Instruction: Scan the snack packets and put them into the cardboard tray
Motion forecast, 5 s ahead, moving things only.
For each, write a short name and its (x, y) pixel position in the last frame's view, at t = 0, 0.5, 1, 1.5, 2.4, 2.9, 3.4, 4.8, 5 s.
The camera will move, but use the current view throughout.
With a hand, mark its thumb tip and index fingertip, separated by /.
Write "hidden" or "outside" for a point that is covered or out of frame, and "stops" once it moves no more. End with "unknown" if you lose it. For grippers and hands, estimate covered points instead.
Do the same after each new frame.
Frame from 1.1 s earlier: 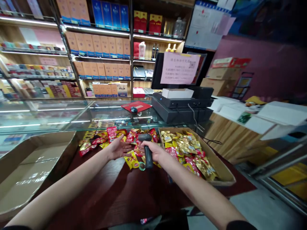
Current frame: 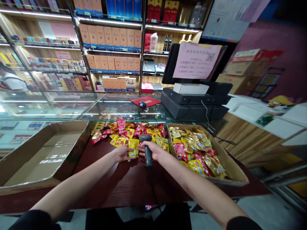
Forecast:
black barcode scanner: (147, 149) (147, 143) (141, 146) (139, 148) (149, 143) (176, 148) (234, 156) (137, 146) (146, 144)
yellow snack packet: (133, 148) (135, 138) (136, 128) (135, 127) (138, 140) (159, 142) (201, 151) stops
left hand: (134, 149)/(134, 145) (136, 138)/(135, 136) (137, 126)/(136, 126) (136, 125)/(135, 125) (139, 139)/(136, 138) (154, 134)/(159, 138) (188, 131)/(192, 137) (130, 143)/(131, 142) (135, 146)/(135, 143)
right hand: (142, 145)/(141, 144) (142, 140)/(141, 138) (134, 142)/(135, 144) (133, 148)/(134, 150) (144, 140)/(143, 139) (170, 143)/(169, 140) (227, 146)/(224, 142) (132, 143)/(131, 142) (141, 141)/(140, 140)

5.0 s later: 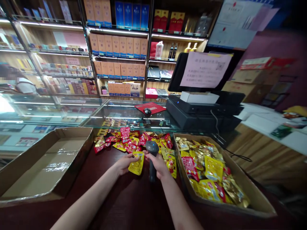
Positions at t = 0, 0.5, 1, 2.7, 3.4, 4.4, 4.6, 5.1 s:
black barcode scanner: (152, 158) (158, 159) (154, 168) (157, 158) (234, 163) (142, 153) (141, 154) (149, 159)
yellow snack packet: (136, 163) (142, 153) (140, 145) (142, 151) (194, 150) stops
red snack packet: hidden hidden hidden hidden hidden (130, 153) (131, 153) (137, 159)
left hand: (139, 159)/(140, 155) (144, 155)/(142, 148) (142, 145)/(140, 144) (144, 147)/(142, 147) (196, 132)/(196, 141) (119, 145)/(125, 150) (122, 145)/(128, 150) (136, 155)/(136, 153)
right hand: (147, 154)/(146, 153) (152, 155)/(150, 153) (147, 162)/(146, 161) (152, 153)/(150, 151) (224, 150)/(221, 147) (137, 150)/(138, 150) (136, 151)/(136, 150) (145, 155)/(143, 151)

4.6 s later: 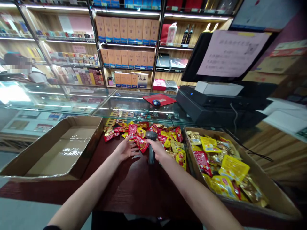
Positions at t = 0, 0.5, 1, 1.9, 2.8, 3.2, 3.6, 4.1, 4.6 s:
black barcode scanner: (151, 146) (160, 151) (163, 152) (160, 163) (183, 156) (257, 177) (254, 175) (160, 143) (151, 140)
red snack packet: (141, 144) (147, 150) (147, 142) (153, 134) (164, 145) (209, 151) (205, 163) stops
left hand: (131, 136)/(138, 141) (146, 146)/(146, 144) (151, 143)/(148, 140) (156, 133)/(150, 133) (164, 137)/(165, 139) (213, 136)/(219, 147) (205, 137)/(209, 146) (136, 125)/(140, 129) (138, 128)/(140, 129)
right hand: (146, 142)/(146, 141) (155, 147)/(153, 143) (158, 148)/(156, 144) (154, 159)/(155, 162) (177, 149)/(175, 146) (248, 166)/(241, 161) (245, 165)/(239, 158) (155, 138)/(155, 137) (147, 136)/(147, 135)

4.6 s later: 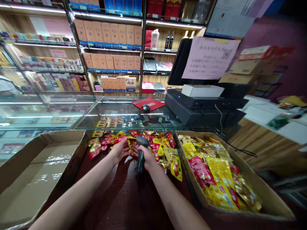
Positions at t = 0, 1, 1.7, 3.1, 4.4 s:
black barcode scanner: (141, 152) (165, 178) (162, 190) (166, 181) (208, 150)
large yellow snack packet: (131, 148) (146, 175) (152, 151) (152, 151) hidden
left hand: (127, 139)/(129, 140) (152, 175)/(149, 170) (152, 153)/(145, 150) (152, 152)/(147, 150) (172, 123)/(174, 131)
right hand: (137, 148)/(137, 147) (160, 175)/(157, 171) (154, 185)/(153, 182) (159, 177)/(157, 171) (200, 142)/(200, 141)

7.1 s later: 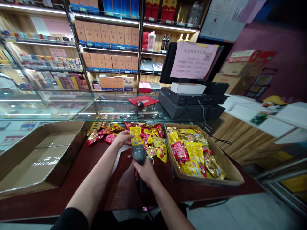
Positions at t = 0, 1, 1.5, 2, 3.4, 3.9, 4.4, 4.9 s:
black barcode scanner: (141, 163) (142, 161) (167, 150) (244, 163) (122, 132) (134, 145) (149, 151) (150, 148)
yellow snack packet: (136, 135) (136, 135) (150, 143) (209, 155) (227, 172) stops
red snack packet: (110, 138) (110, 138) (110, 138) (110, 138) (113, 139) (129, 147) (139, 150) (138, 145)
left hand: (136, 136)/(131, 135) (136, 136)/(134, 136) (151, 138)/(151, 138) (216, 136)/(223, 147) (108, 131)/(110, 132) (124, 139)/(128, 140) (133, 146)/(131, 142) (138, 144)/(137, 143)
right hand: (135, 164)/(135, 167) (137, 160)/(136, 160) (161, 146)/(159, 142) (231, 155)/(227, 151) (116, 133)/(117, 132) (129, 144)/(127, 143) (146, 147)/(144, 145) (147, 145)/(143, 141)

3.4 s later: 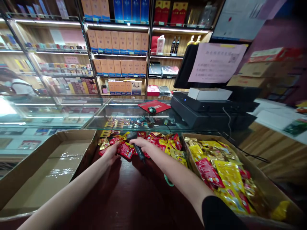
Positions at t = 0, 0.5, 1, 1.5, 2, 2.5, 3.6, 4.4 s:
black barcode scanner: (136, 144) (151, 161) (170, 171) (172, 168) (170, 184) (165, 188) (166, 188) (191, 166)
red snack packet: (126, 151) (143, 162) (154, 165) (153, 159) (151, 143) (151, 142) (152, 143) (165, 154)
left hand: (120, 142)/(123, 143) (139, 152)/(143, 154) (150, 162)/(147, 156) (156, 161)/(154, 159) (155, 146)/(150, 145) (156, 146)/(151, 144) (157, 146)/(153, 144) (165, 147)/(166, 150)
right hand: (130, 145)/(131, 144) (145, 160)/(143, 157) (167, 166)/(163, 162) (169, 164)/(163, 158) (161, 180)/(160, 174) (158, 186)/(158, 186) (158, 185)/(159, 187) (184, 163)/(184, 163)

